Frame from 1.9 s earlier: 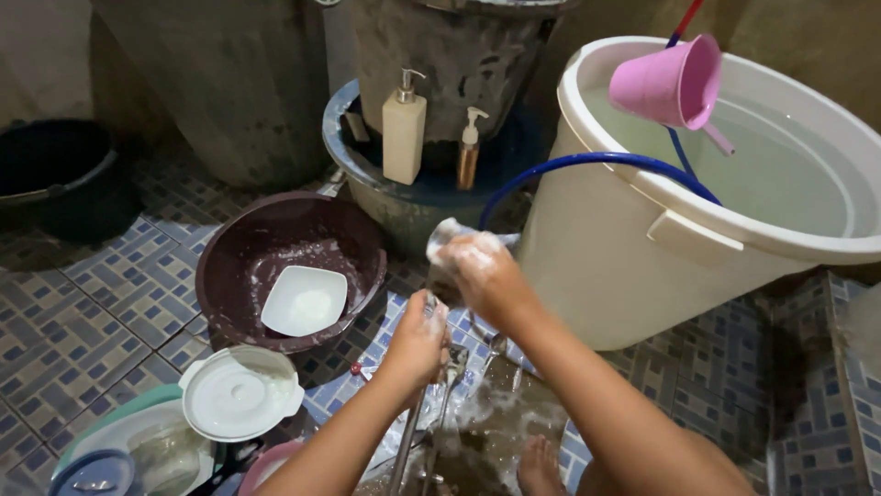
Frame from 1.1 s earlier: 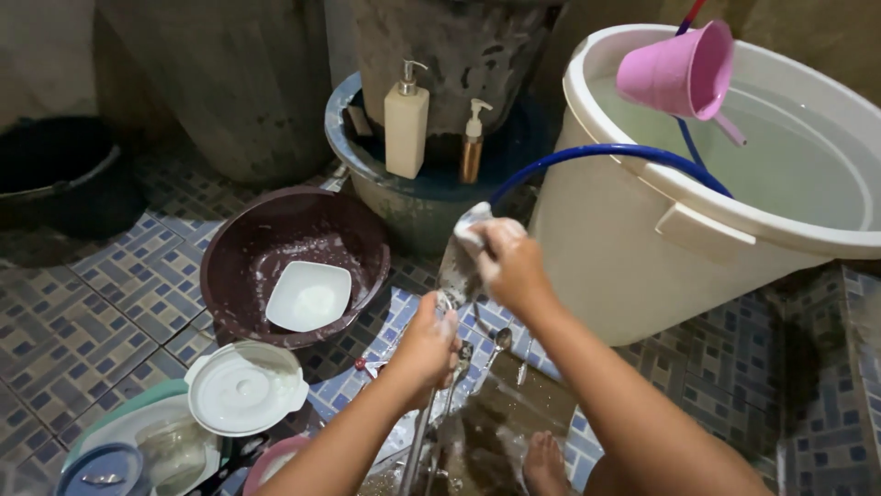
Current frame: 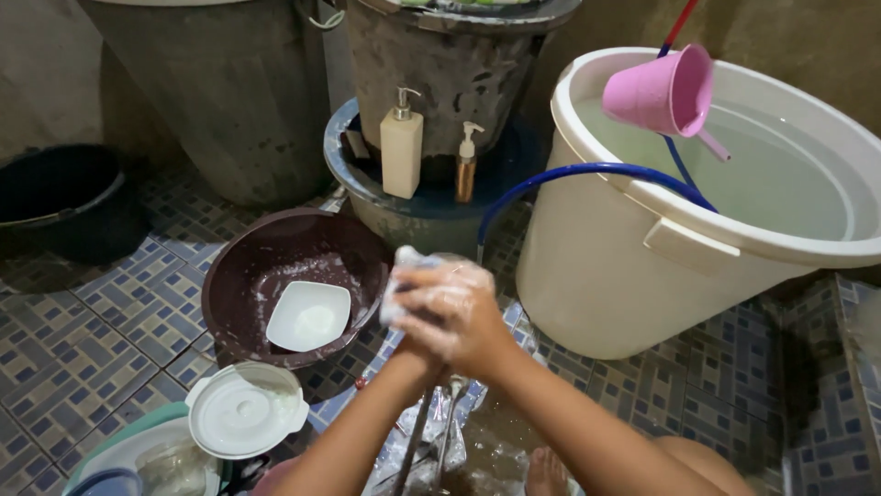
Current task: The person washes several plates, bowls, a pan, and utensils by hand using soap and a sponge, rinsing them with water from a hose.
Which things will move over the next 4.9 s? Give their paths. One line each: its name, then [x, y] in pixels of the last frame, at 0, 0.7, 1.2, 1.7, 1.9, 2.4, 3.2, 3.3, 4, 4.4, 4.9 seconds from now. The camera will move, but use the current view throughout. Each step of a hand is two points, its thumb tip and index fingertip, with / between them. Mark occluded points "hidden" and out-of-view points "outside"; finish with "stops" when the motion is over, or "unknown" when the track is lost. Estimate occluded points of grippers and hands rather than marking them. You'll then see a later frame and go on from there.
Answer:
blue-grey soapy sponge: [409, 280] [469, 274] [504, 249] [392, 306] [394, 307] [405, 344] [396, 307] [399, 312] [398, 415] [385, 437] [419, 411]
long-handled metal spatula: [429, 386] [449, 352] [406, 345] [385, 328] [387, 330] [305, 311] [316, 310] stops
left hand: [445, 301]/[461, 312] [470, 322]/[475, 350] [428, 303]/[444, 324] [349, 253]/[374, 243] [350, 253]/[375, 247] [231, 287]/[241, 280] [333, 392]/[339, 373] [335, 393]/[343, 374] [347, 448]/[349, 441] [336, 450]/[335, 450] [377, 411]/[381, 402]
right hand: [408, 322]/[405, 299] [451, 267]/[469, 264] [504, 235]/[502, 249] [390, 332]/[383, 305] [391, 333]/[376, 297] [406, 358]/[401, 345] [389, 318]/[407, 301] [393, 326]/[413, 303] [394, 420]/[400, 389] [379, 440]/[387, 410] [413, 418]/[428, 389]

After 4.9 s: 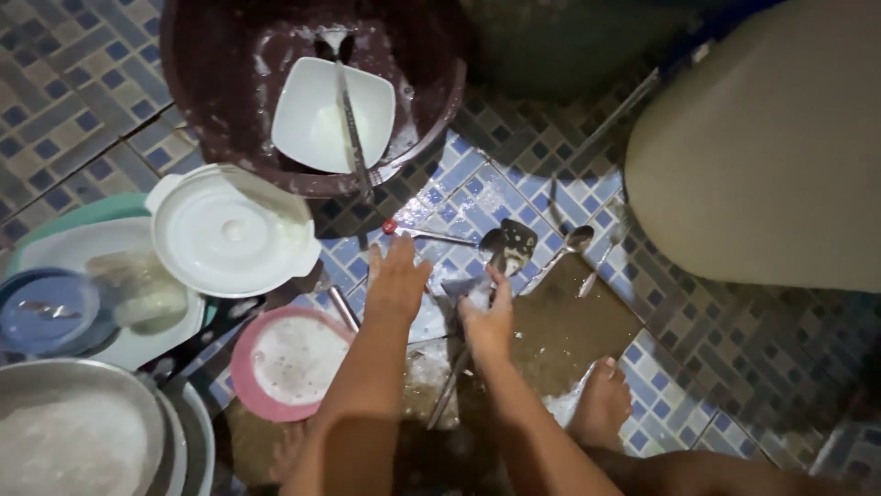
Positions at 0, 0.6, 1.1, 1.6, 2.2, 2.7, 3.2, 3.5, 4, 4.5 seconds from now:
blue-grey soapy sponge: [471, 292] [499, 279] [556, 225] [513, 303] [627, 252] [634, 239] [619, 264] [551, 283] [728, 206] [482, 297]
red and steel tongs: [424, 236] [474, 262] [504, 239] [468, 324] [506, 221] [505, 228] [491, 272] [500, 312] [482, 293] [445, 233]
left hand: [416, 276]/[421, 264] [473, 277]/[479, 251] [516, 251]/[523, 211] [440, 229]/[442, 201] [531, 274]/[556, 283] [496, 266]/[504, 281] [481, 305]/[487, 337] [489, 317]/[498, 341] [463, 324]/[470, 337] [441, 273]/[441, 245]
right hand: [463, 299]/[487, 268] [508, 277]/[516, 251] [560, 227]/[558, 206] [515, 346]/[510, 252] [632, 248]/[611, 219] [678, 215]/[644, 201] [707, 244]/[638, 223] [541, 284]/[528, 271] [734, 197]/[714, 188] [485, 291]/[471, 278]

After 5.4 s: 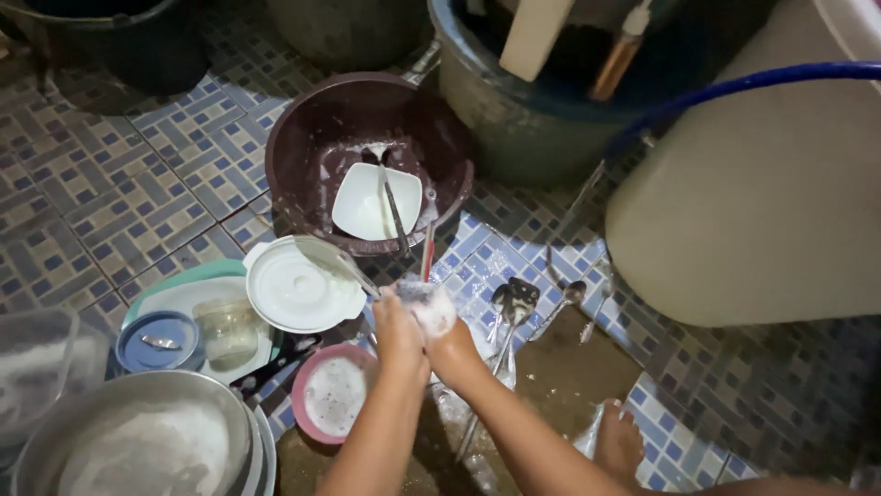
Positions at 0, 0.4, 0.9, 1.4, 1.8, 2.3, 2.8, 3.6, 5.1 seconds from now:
blue-grey soapy sponge: [427, 304] [421, 263] [418, 257] [373, 364] [355, 385] [356, 393] [453, 349] [517, 363] [594, 292]
red and steel tongs: [399, 276] [398, 220] [371, 184] stops
metal spoon and fork bunch: [453, 380] [453, 380] [453, 380] [453, 380] [453, 380] [453, 380] [453, 362] [454, 334] [569, 208]
left hand: [385, 288]/[403, 280] [387, 229]/[394, 224] [377, 269]/[376, 268] [340, 393]/[341, 384] [323, 405]/[323, 393] [343, 365]/[342, 359] [412, 333]/[413, 334] [455, 346]/[448, 338] [559, 215]/[560, 207]
right hand: [415, 315]/[417, 306] [410, 270]/[415, 255] [407, 264]/[421, 248] [370, 376]/[378, 350] [360, 414]/[365, 410] [351, 416]/[356, 409] [469, 334]/[444, 330] [520, 354]/[512, 339] [614, 284]/[599, 274]

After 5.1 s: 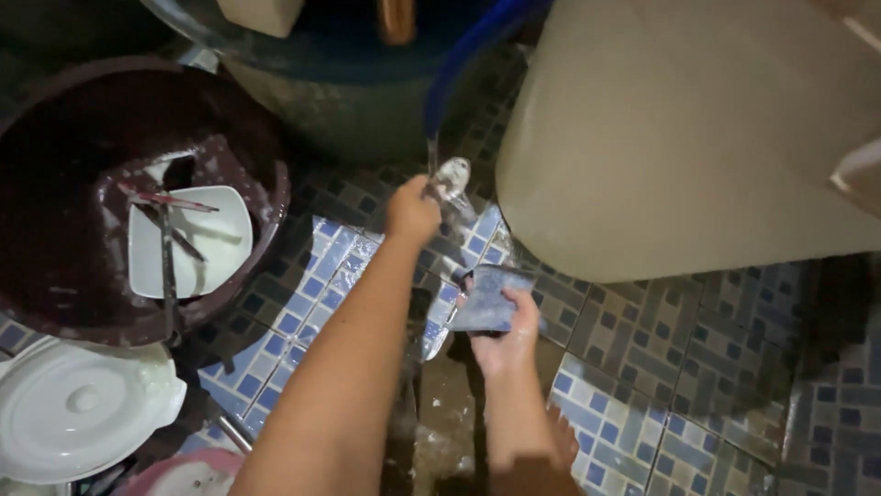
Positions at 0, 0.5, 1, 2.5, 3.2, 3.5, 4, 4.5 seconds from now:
blue-grey soapy sponge: [490, 300] [486, 299] [475, 271] [314, 357] [387, 465] [420, 400] [238, 469] [215, 448]
metal spoon and fork bunch: [440, 190] [428, 219] [427, 208] [275, 416] outside outside [218, 403] [189, 373]
left hand: [433, 200]/[434, 186] [430, 218]/[435, 223] [425, 194]/[434, 195] [288, 417]/[281, 432] outside outside [203, 419]/[238, 390] [179, 393]/[191, 377]
right hand: [509, 289]/[495, 270] [506, 287]/[494, 268] [493, 261]/[480, 244] [328, 385]/[301, 363] [355, 446]/[376, 393] [410, 356]/[408, 355] [226, 469]/[209, 430] [176, 466]/[181, 441]

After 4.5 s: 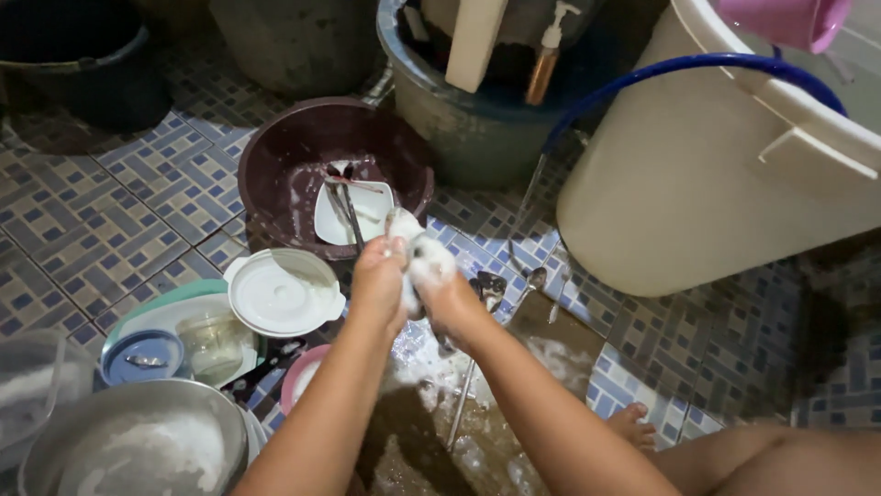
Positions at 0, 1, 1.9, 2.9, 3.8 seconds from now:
blue-grey soapy sponge: [428, 269] [417, 293] [381, 245] [439, 350] [489, 292]
metal spoon and fork bunch: [401, 241] [363, 223] [367, 247] [359, 218] [359, 218]
metal spoon: [446, 346] [446, 346] [446, 346] [422, 356] [466, 283]
left hand: [403, 244]/[409, 238] [363, 224]/[374, 228] [364, 247]/[377, 247] [415, 355]/[416, 363] [460, 298]/[460, 305]
right hand: [412, 269]/[405, 266] [404, 294]/[396, 288] [370, 233]/[364, 237] [442, 363]/[445, 362] [516, 274]/[483, 269]

